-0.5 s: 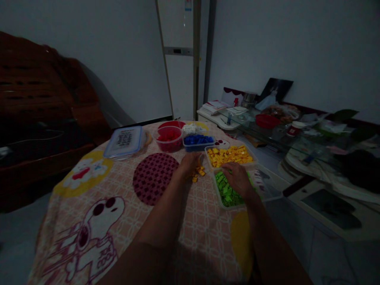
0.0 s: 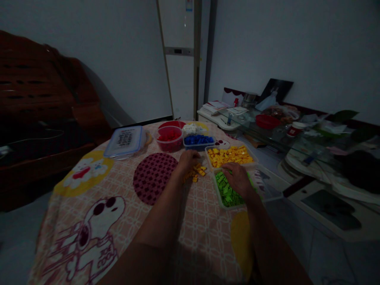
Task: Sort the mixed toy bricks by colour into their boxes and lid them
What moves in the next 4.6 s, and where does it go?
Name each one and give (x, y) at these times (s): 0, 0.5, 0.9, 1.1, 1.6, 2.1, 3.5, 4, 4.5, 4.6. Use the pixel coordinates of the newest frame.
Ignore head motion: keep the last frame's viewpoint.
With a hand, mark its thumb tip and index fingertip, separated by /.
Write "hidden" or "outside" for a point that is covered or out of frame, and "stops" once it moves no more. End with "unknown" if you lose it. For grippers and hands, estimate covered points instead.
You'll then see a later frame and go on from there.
left hand: (195, 160)/(200, 158) (203, 153)/(206, 149) (195, 152)/(200, 147) (194, 157)/(199, 156) (195, 157)/(199, 154) (209, 157)/(216, 150) (202, 155)/(204, 153) (195, 151)/(198, 146) (191, 162)/(194, 161) (192, 160)/(194, 158)

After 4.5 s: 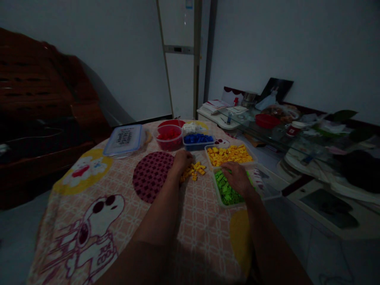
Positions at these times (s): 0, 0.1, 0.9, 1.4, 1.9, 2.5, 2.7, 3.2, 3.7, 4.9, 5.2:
left hand: (191, 160)/(194, 159) (191, 158)/(194, 157) (197, 151)/(200, 146) (195, 166)/(201, 164) (201, 155)/(202, 151) (197, 162)/(200, 158) (201, 167)/(203, 165) (201, 155)/(202, 154) (195, 151)/(197, 146) (190, 157)/(190, 157) (203, 155)/(205, 154)

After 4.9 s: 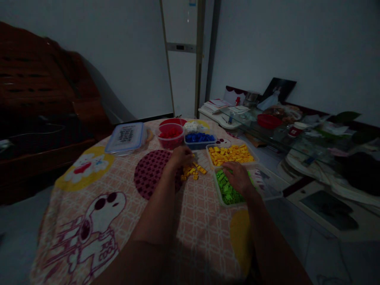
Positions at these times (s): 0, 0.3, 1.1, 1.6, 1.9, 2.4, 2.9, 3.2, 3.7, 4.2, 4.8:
yellow toy brick: (204, 171) (204, 171) (204, 171) (204, 171) (204, 171) (204, 171) (204, 171) (204, 171) (205, 169) (208, 151) hidden
left hand: (191, 156)/(192, 156) (205, 155)/(206, 153) (195, 166)/(197, 164) (205, 155)/(208, 151) (202, 158)/(205, 153) (200, 169)/(202, 167) (210, 154)/(211, 147) (203, 154)/(206, 147) (203, 173)/(204, 172) (208, 154)/(209, 150) (189, 166)/(191, 165)

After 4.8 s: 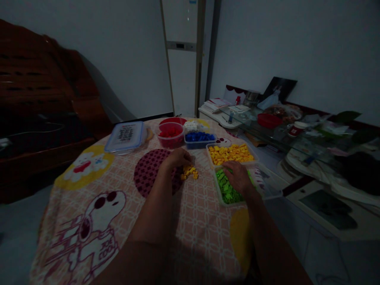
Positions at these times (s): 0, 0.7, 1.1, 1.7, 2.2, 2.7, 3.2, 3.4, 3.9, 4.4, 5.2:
left hand: (189, 165)/(191, 164) (196, 160)/(197, 159) (204, 151)/(206, 145) (191, 173)/(192, 169) (197, 165)/(200, 163) (191, 170)/(193, 168) (205, 153)/(206, 144) (203, 152)/(205, 144) (201, 166)/(201, 165) (206, 156)/(209, 151) (199, 166)/(200, 166)

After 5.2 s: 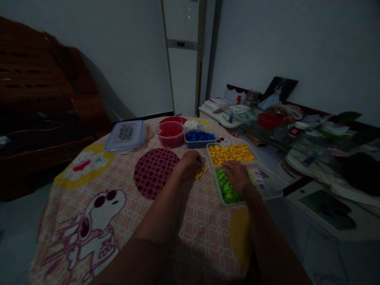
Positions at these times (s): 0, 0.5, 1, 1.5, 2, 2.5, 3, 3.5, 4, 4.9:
yellow toy brick: (205, 169) (205, 169) (205, 169) (206, 168) (209, 158) (216, 156) hidden hidden hidden hidden
left hand: (199, 165)/(201, 165) (212, 157)/(214, 153) (203, 155)/(206, 151) (205, 172)/(206, 172) (207, 160)/(207, 160) (216, 159)/(216, 158) (191, 143)/(191, 144) (182, 153)/(183, 155) (181, 154)/(183, 154) (192, 167)/(192, 167)
right hand: (224, 169)/(220, 167) (224, 169)/(220, 167) (224, 169)/(220, 167) (225, 169)/(220, 167) (224, 169)/(220, 166) (224, 170)/(220, 166) (224, 169)/(220, 167) (199, 186)/(192, 181) (206, 173)/(201, 170) (230, 166)/(228, 165)

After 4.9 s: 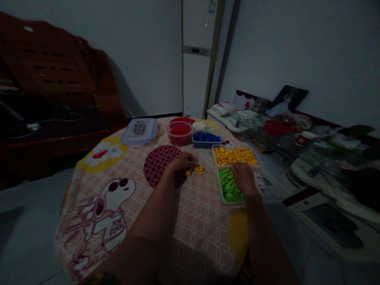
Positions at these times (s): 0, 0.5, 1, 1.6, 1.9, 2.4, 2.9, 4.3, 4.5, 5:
small bunch of yellow bricks: (199, 169) (200, 164) (215, 154) hidden hidden hidden hidden hidden hidden hidden
left hand: (197, 166)/(196, 165) (200, 168)/(199, 167) (214, 160)/(216, 153) (211, 161)/(216, 159) (212, 161)/(216, 159) (212, 161)/(216, 159) (205, 159)/(209, 158) (192, 170)/(194, 169) (192, 171)/(195, 170) (196, 171)/(198, 170)
right hand: (233, 168)/(231, 167) (233, 168)/(230, 166) (233, 169)/(230, 166) (221, 166)/(220, 162) (235, 161)/(235, 156) (229, 163)/(228, 158) (233, 163)/(234, 159) (224, 165)/(225, 158) (220, 167)/(220, 157) (222, 166)/(224, 160)

